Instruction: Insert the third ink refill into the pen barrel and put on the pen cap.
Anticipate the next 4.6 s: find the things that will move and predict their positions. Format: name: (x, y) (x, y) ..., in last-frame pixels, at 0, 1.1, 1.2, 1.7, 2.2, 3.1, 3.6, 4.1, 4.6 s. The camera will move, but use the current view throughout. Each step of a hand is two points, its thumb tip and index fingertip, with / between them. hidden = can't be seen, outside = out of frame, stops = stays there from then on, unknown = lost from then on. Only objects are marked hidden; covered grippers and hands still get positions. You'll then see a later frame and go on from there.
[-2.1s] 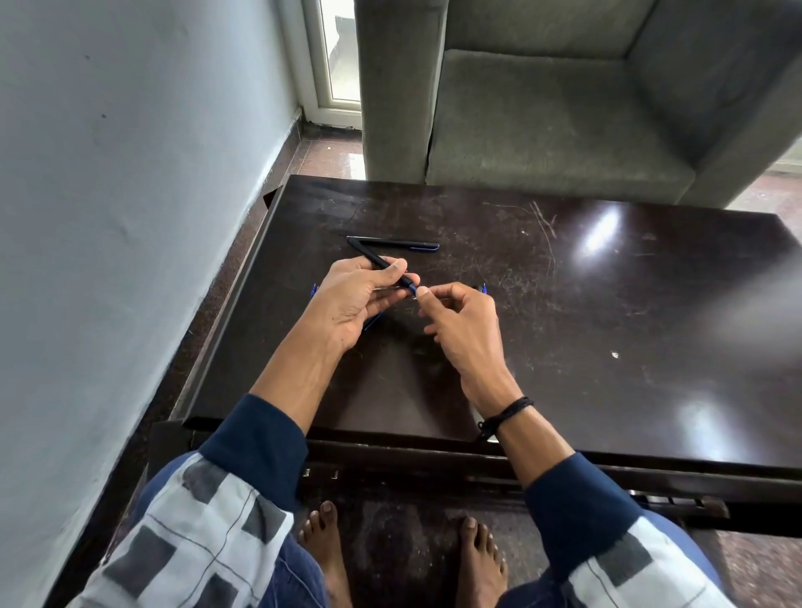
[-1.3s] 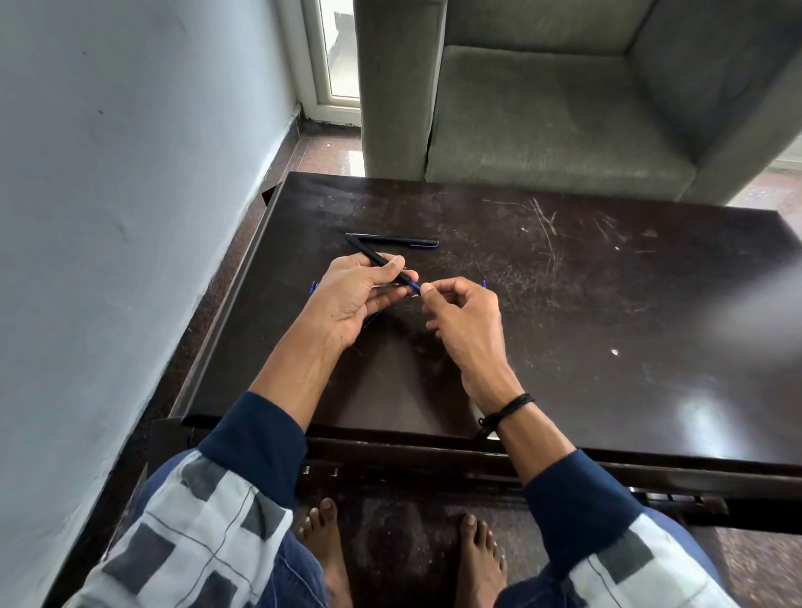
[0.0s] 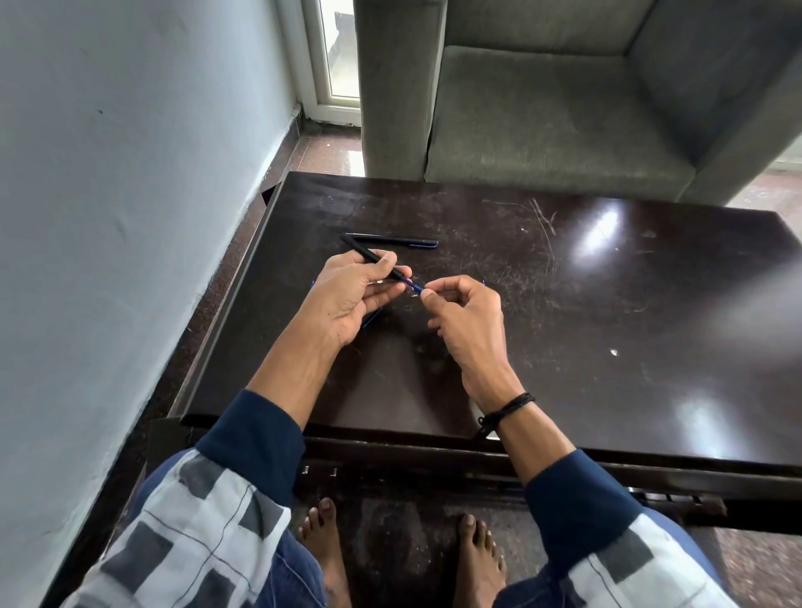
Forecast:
black pen barrel: (373, 257) (342, 246) (336, 244) (336, 245) (350, 247) (378, 259) (356, 247) (347, 241) (266, 200)
black and blue pen tip section: (422, 291) (440, 288) (441, 287) (426, 321) stops
blue ink refill: hidden (397, 269) (389, 265) (389, 263) (402, 269) (432, 261) (512, 259) (500, 325) (498, 326)
left hand: (393, 260)/(396, 259) (366, 245)/(367, 244) (361, 243)/(360, 242) (359, 242)/(359, 242) (373, 246)/(371, 246) (391, 251)/(394, 254) (379, 244)/(379, 247) (372, 238)/(372, 242) (298, 204)/(298, 206)
right hand: (427, 291)/(426, 290) (444, 285)/(443, 283) (445, 284)/(445, 283) (439, 322)/(436, 318) (437, 290)/(448, 277) (436, 270)/(437, 261) (513, 257)/(512, 256) (504, 311)/(501, 304) (425, 294)/(424, 297)

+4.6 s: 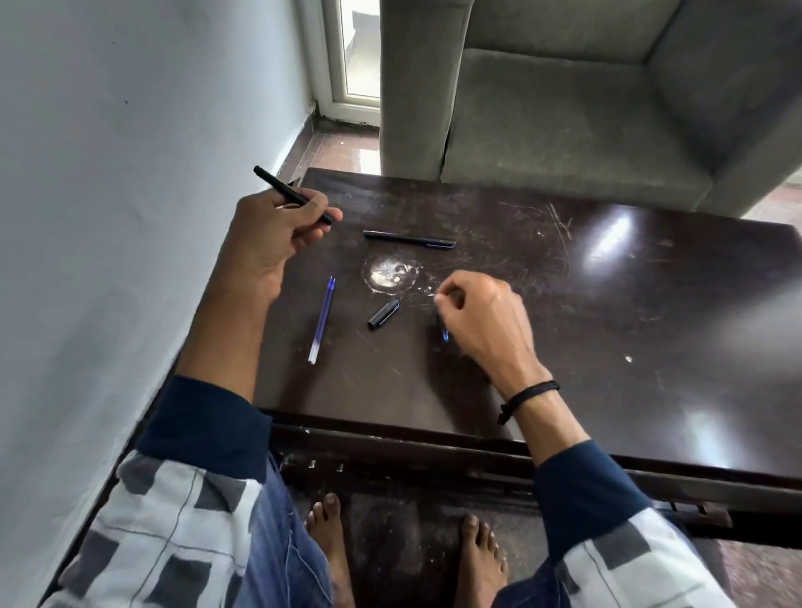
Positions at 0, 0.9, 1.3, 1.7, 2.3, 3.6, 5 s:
black pen barrel: (293, 196) (296, 205) (299, 206) (313, 200) (368, 228) (378, 234) (383, 240)
blue ink refill: (325, 321) (325, 321) (360, 329) (337, 333) (408, 280) (416, 279) (411, 285)
left hand: (324, 201)/(324, 203) (326, 209)/(326, 212) (328, 210)/(328, 212) (339, 201)/(335, 200) (391, 240)/(391, 237) (401, 249)/(400, 250) (407, 257)/(404, 254)
right hand: (444, 295)/(443, 298) (357, 348)/(350, 343) (366, 350)/(350, 352) (345, 334)/(335, 332) (413, 279)/(411, 274) (406, 283)/(419, 281) (412, 295)/(417, 286)

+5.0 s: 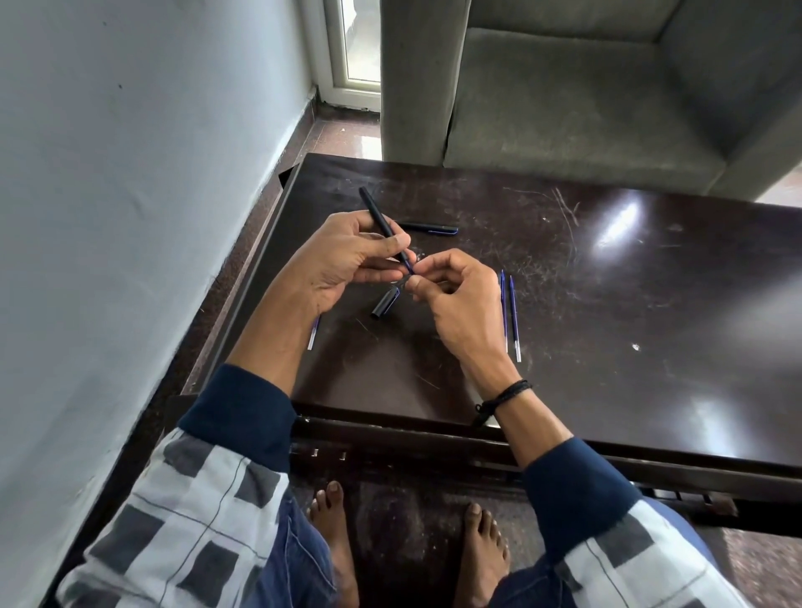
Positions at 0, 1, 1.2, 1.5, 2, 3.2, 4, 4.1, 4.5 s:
black pen barrel: (382, 224) (355, 207) (356, 208) (358, 208) (355, 207) (359, 210) (368, 215) (371, 217) (374, 219)
blue ink refill: (410, 268) (393, 252) (393, 253) (395, 254) (393, 254) (398, 256) (403, 259) stops
left hand: (406, 242)/(403, 238) (384, 216)/(381, 219) (384, 217)/(381, 220) (385, 219)/(382, 221) (382, 216)/(379, 218) (385, 220)/(383, 222) (393, 226)/(392, 229) (396, 228)/(394, 229) (400, 233)/(397, 235)
right hand: (412, 281)/(417, 271) (370, 340)/(372, 299) (381, 332)/(382, 318) (404, 323)/(392, 325) (400, 324)/(384, 300) (432, 289)/(424, 272) (424, 286)/(418, 271) stops

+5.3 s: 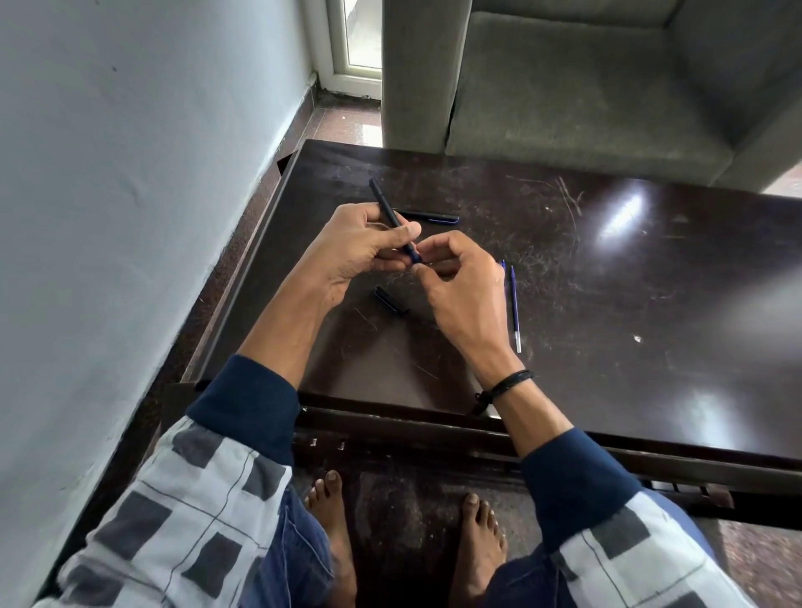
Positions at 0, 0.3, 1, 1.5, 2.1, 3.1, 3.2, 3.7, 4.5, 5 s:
left hand: (417, 230)/(409, 232) (422, 232)/(411, 234) (421, 234)/(412, 234) (423, 235)/(413, 236) (422, 236)/(414, 236) (424, 238)/(416, 237) (426, 237)/(416, 238) (427, 239)/(416, 240) (428, 242)/(417, 241) (430, 244)/(422, 242)
right hand: (420, 266)/(419, 250) (417, 267)/(418, 251) (414, 264)/(423, 254) (418, 266)/(425, 256) (413, 264)/(427, 254) (416, 260)/(426, 263) (416, 264)/(427, 263) (417, 268)/(429, 260) (423, 268)/(430, 266) (426, 269)/(433, 267)

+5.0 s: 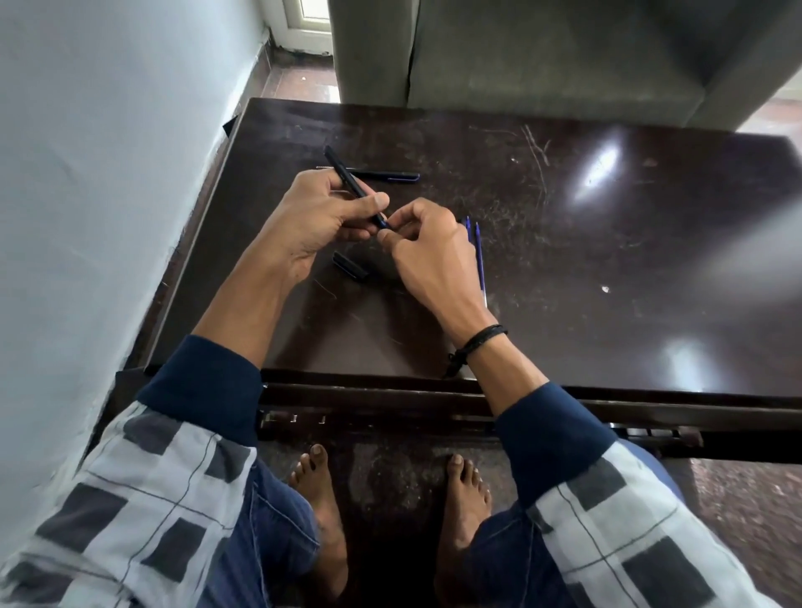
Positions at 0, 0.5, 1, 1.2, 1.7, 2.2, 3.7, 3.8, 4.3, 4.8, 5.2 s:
black pen barrel: (352, 183) (344, 179) (344, 177) (341, 177) (340, 175) (337, 172) (341, 176) stops
left hand: (384, 202)/(377, 201) (379, 197)/(372, 196) (377, 195)/(372, 194) stops
right hand: (382, 229)/(390, 227) (373, 232)/(391, 224) (373, 226)/(391, 217) (384, 229)/(395, 223) (385, 225)/(394, 222) (397, 213)/(384, 227) (371, 214)/(383, 219) (375, 225)/(387, 223) (382, 218)/(382, 228) (379, 225)/(386, 225) (374, 223)/(388, 223)

